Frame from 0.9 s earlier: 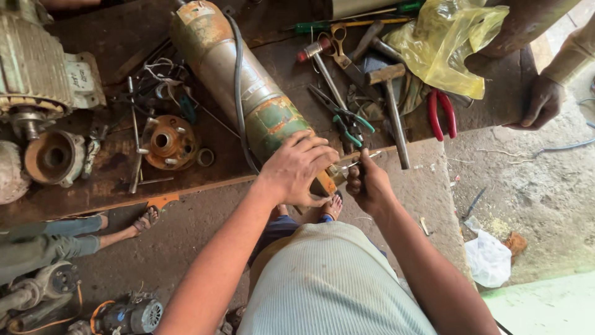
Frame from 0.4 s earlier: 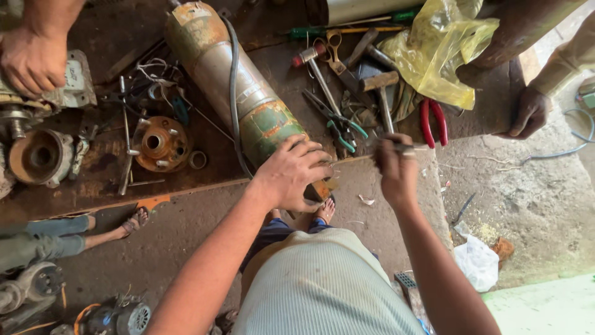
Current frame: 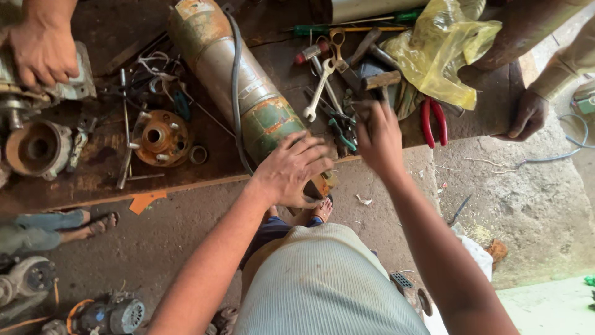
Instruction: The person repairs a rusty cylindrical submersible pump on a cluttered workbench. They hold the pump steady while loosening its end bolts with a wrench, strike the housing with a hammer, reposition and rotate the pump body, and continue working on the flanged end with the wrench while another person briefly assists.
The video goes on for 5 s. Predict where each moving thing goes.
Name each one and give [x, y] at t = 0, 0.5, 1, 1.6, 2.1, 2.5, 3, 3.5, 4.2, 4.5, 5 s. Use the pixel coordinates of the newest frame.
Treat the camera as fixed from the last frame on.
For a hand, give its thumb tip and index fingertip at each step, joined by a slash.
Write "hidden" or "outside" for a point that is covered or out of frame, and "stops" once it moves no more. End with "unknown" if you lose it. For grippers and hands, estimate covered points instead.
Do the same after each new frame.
rusty cylindrical submersible pump: [249, 95] [249, 98] [265, 105] [267, 95] [260, 97] [261, 101] [253, 100] [253, 100] [253, 100] [254, 98] [276, 98]
silver open-ended wrench: [319, 90] [319, 90] [319, 90] [319, 90] [319, 90] [319, 90] [319, 90] [319, 90] [352, 78] [368, 72] [387, 214]
left hand: [321, 204]/[330, 165] [270, 192]/[264, 184] [307, 207]/[312, 193] [310, 210]/[314, 202] [266, 202]/[272, 201] [263, 197]/[268, 195] [248, 215]/[255, 211] [239, 215]/[242, 211] [257, 222]/[258, 222] [281, 195]/[271, 180] [327, 180]/[337, 153]
right hand: [360, 125]/[358, 113] [330, 175]/[335, 172] [340, 178]/[344, 178] [350, 174]/[352, 176] [341, 175]/[344, 173] [338, 173]/[339, 173] [387, 157]/[388, 148] [455, 52]/[462, 44] [308, 82]/[303, 78] [373, 88]/[368, 76] [394, 216]/[397, 218]

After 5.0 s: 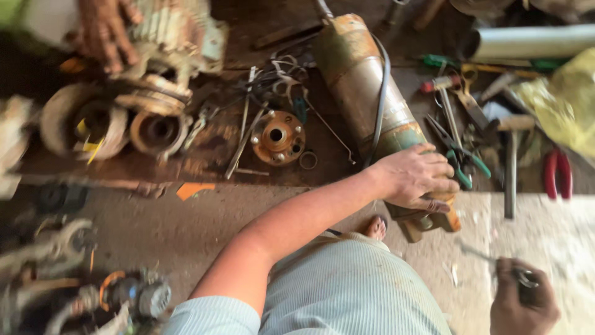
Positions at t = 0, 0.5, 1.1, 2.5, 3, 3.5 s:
silver open-ended wrench: [493, 262] [417, 289] [393, 267] [396, 260] [422, 243] [404, 238]
left hand: [445, 213]/[455, 188] [447, 227]/[471, 204] [440, 253]/[484, 229] [468, 228]/[496, 204] [468, 231]/[494, 205] [468, 227]/[489, 203]
right hand: [501, 265]/[504, 268] [410, 314]/[419, 302] [385, 275]/[390, 271] [396, 263]/[396, 259] [414, 247]/[405, 242] [398, 234]/[405, 231]

